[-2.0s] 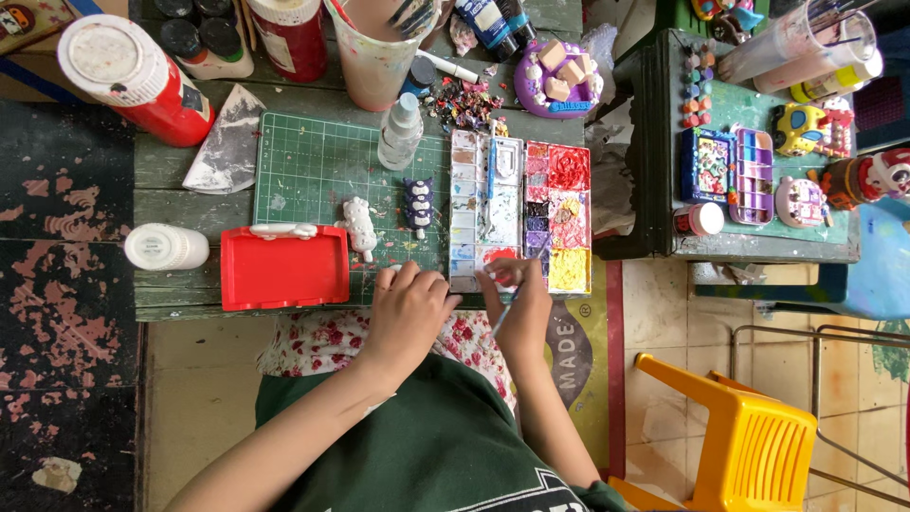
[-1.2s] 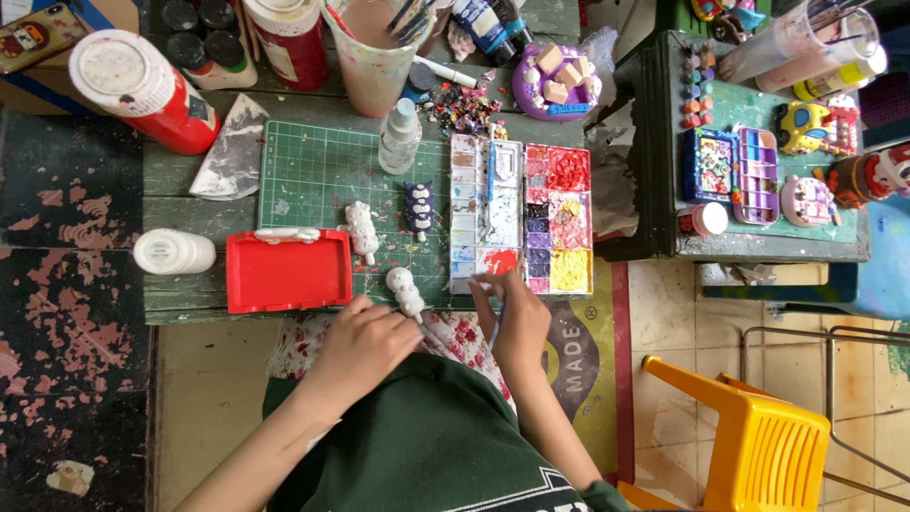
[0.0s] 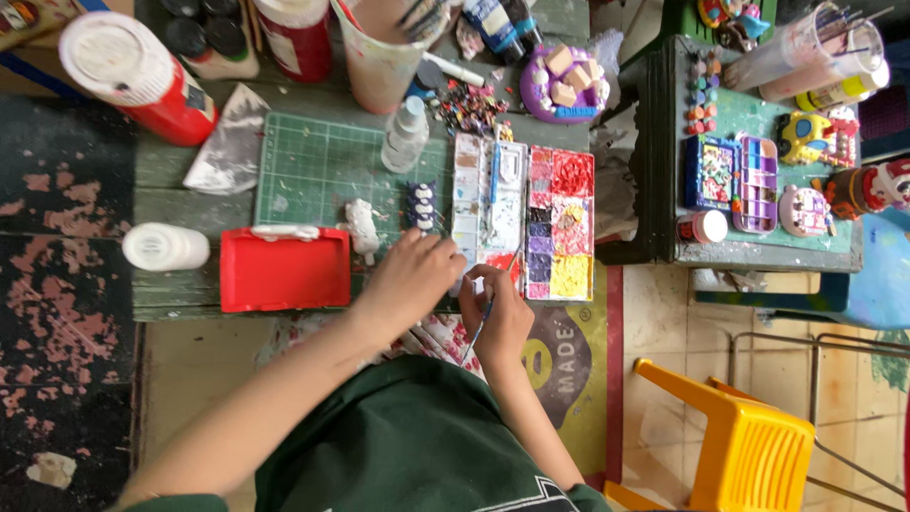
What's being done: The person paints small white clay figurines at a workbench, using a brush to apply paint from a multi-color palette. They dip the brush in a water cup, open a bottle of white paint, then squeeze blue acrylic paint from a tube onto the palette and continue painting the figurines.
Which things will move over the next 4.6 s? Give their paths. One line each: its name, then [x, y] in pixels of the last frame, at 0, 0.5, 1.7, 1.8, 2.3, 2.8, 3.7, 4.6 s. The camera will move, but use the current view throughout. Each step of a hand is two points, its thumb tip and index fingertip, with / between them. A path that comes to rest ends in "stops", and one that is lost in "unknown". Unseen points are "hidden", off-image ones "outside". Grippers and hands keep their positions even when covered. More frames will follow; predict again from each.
thin blue paintbrush: [486, 311] [481, 319] [464, 319] [463, 317] [458, 322] [454, 322] [446, 319] [444, 314]
left hand: [447, 271]/[451, 270] [456, 275]/[444, 273] [407, 243]/[405, 243] [395, 262]/[393, 262] [402, 297]/[405, 289] [396, 303]/[396, 281] [388, 256]/[382, 251] [391, 248]/[384, 245]
right hand: [466, 283]/[481, 284] [455, 288]/[473, 290] [439, 283]/[460, 304] [438, 281]/[458, 302] [437, 287]/[452, 308] [433, 287]/[447, 307] [426, 284]/[439, 305] [425, 280]/[437, 300]

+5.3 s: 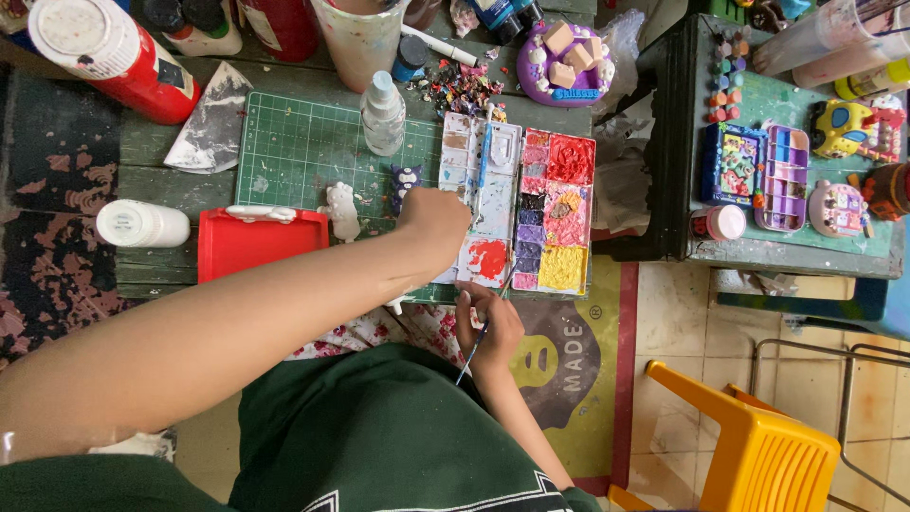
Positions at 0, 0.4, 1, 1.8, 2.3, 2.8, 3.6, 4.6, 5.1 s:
thin blue paintbrush: [485, 326] [471, 323] [466, 325] [461, 324] [457, 325] [445, 324] [444, 321] [438, 333] [414, 291]
left hand: [433, 240]/[442, 233] [418, 244]/[421, 236] [427, 249]/[423, 240] [418, 238]/[421, 235] [425, 252]/[422, 244] [389, 237]/[390, 228] [410, 269]/[410, 269] [385, 261]/[392, 252] [381, 261]/[381, 254]
right hand: [465, 292]/[479, 316] [453, 289]/[465, 313] [448, 291]/[461, 312] [443, 291]/[456, 311] [441, 293]/[454, 313] [431, 289]/[440, 311] [428, 293]/[440, 313] [414, 297]/[431, 321] [403, 272]/[403, 262]

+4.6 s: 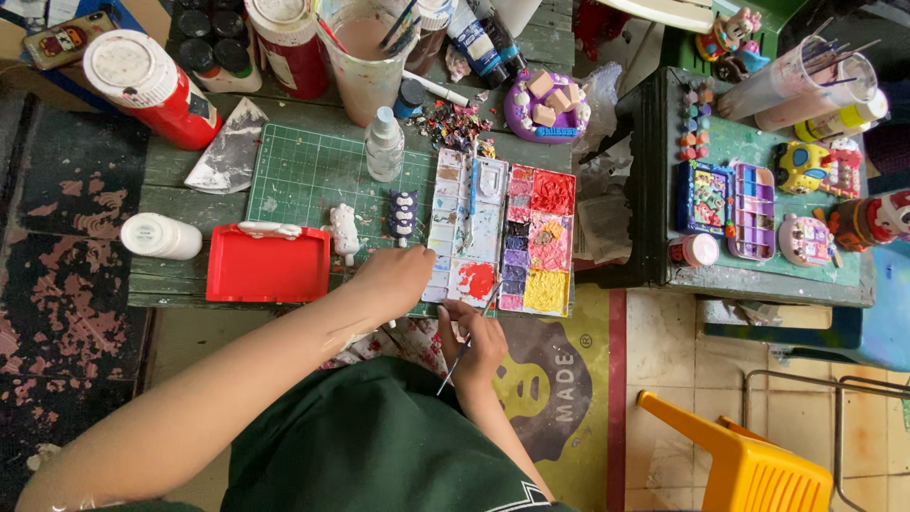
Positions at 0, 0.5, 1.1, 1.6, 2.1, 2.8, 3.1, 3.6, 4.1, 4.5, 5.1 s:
thin blue paintbrush: [466, 341] [446, 300] [439, 294] [439, 298] [449, 291] [458, 298] [464, 279] [463, 275] [443, 281] [472, 295] [476, 301]
left hand: [413, 276]/[419, 268] [411, 275]/[409, 269] [408, 267]/[410, 264] [418, 256]/[418, 243] [428, 255]/[432, 248] [426, 262]/[423, 258] [427, 253]/[430, 255] [419, 264]/[419, 262] [399, 295]/[407, 278] [428, 299]/[432, 282] [435, 277]/[431, 283]
right hand: [444, 308]/[461, 330] [435, 283]/[437, 273] [433, 279]/[438, 276] [442, 285]/[436, 273] [449, 290]/[445, 280] [445, 284]/[450, 284] [452, 283]/[455, 280] [450, 286]/[455, 276] [448, 290]/[446, 286] [456, 300]/[454, 284] [458, 302]/[460, 291]

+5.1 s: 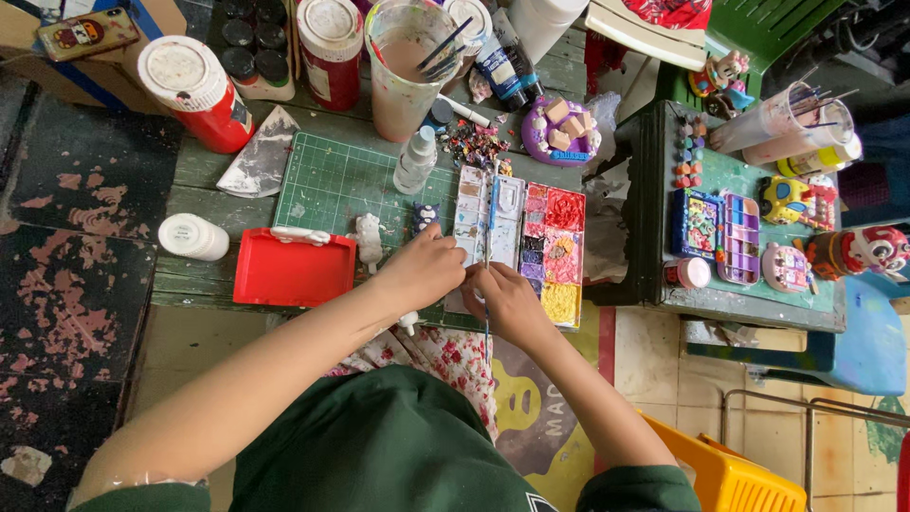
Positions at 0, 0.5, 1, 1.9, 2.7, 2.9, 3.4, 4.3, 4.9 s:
thin blue paintbrush: [486, 296] [488, 296] [469, 296] [466, 283] [485, 309] [481, 307] [474, 319] [459, 329] [469, 316]
left hand: [446, 274]/[442, 279] [444, 276]/[446, 279] [423, 287]/[418, 285] [359, 359]/[344, 358] [435, 305]/[431, 300] [432, 302]/[430, 296] [438, 295]/[435, 295] [429, 299]/[422, 299] [417, 281]/[415, 282]
right hand: [469, 297]/[473, 286] [470, 295]/[478, 284] [454, 292]/[458, 287] [475, 293]/[464, 286] [479, 310]/[471, 286] [471, 311]/[471, 294] [465, 317]/[465, 292] [460, 325]/[461, 317] [446, 304]/[458, 300]

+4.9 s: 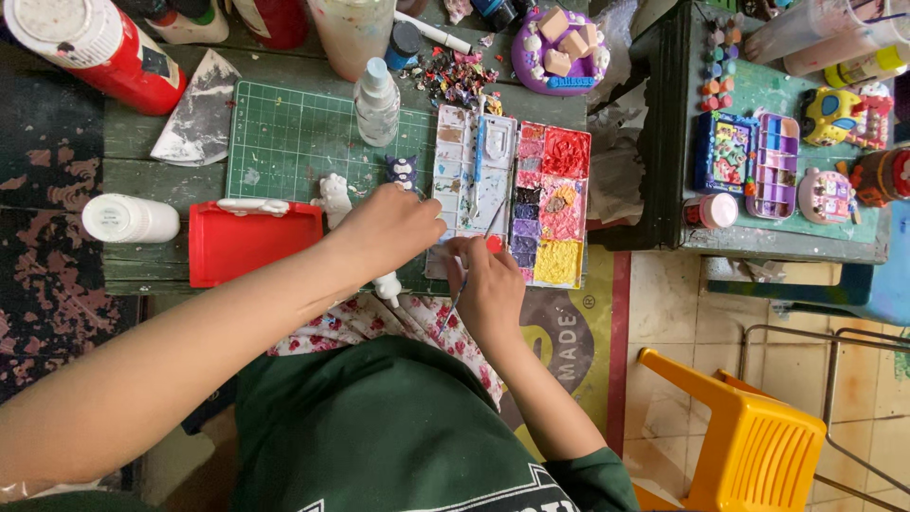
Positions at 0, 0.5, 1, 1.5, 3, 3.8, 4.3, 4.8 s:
thin blue paintbrush: [473, 266] [444, 281] [435, 281] [460, 272] [441, 262] [444, 273] [445, 265] [462, 284]
left hand: [416, 232]/[414, 233] [414, 234]/[409, 233] [415, 231]/[403, 234] [409, 229]/[402, 235] [412, 245]/[408, 235] stops
right hand: [449, 255]/[460, 250] [436, 263]/[441, 257] [432, 265]/[435, 254] [444, 266]/[448, 255] [433, 251]/[436, 247] [429, 252]/[436, 253] [434, 253]/[443, 249] [446, 266]/[445, 258]

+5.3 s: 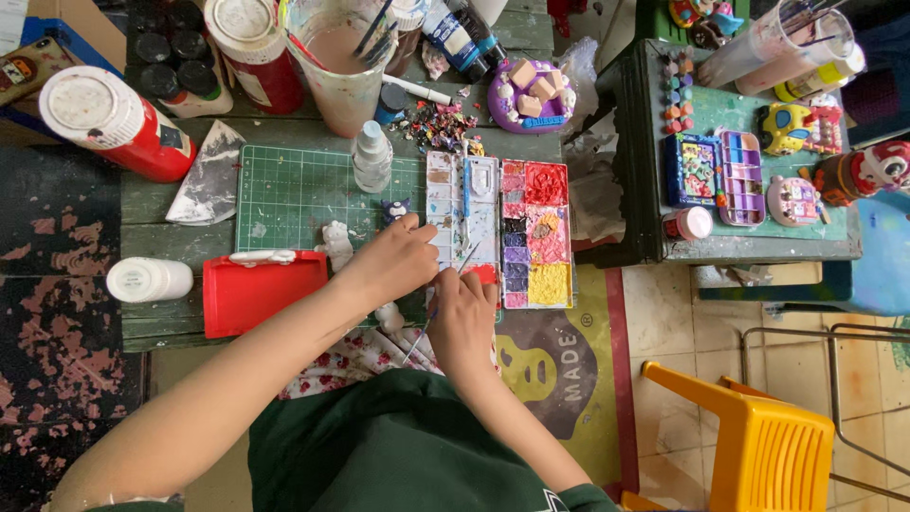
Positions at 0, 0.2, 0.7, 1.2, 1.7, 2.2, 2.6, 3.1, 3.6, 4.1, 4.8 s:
thin blue paintbrush: [442, 303] [448, 291] [447, 322] [436, 305] [433, 351] [416, 359] [423, 331] [415, 316] [401, 296] [399, 286] [427, 291]
left hand: [419, 264]/[411, 268] [417, 262]/[411, 266] [414, 291]/[407, 279] [409, 276]/[405, 278] [402, 307]/[396, 309] [386, 315]/[380, 318] [388, 297]/[386, 300] [365, 293]/[366, 292] [381, 299]/[367, 290] [378, 300]/[375, 286] [311, 284]/[317, 271]
right hand: [441, 299]/[440, 289] [443, 296]/[441, 290] [436, 308]/[437, 289] [431, 300]/[439, 288] [424, 338]/[425, 318] [408, 346]/[413, 330] [420, 326]/[412, 308] [400, 306]/[400, 299] [397, 291]/[397, 280] [395, 284]/[397, 277] [405, 285]/[408, 273]

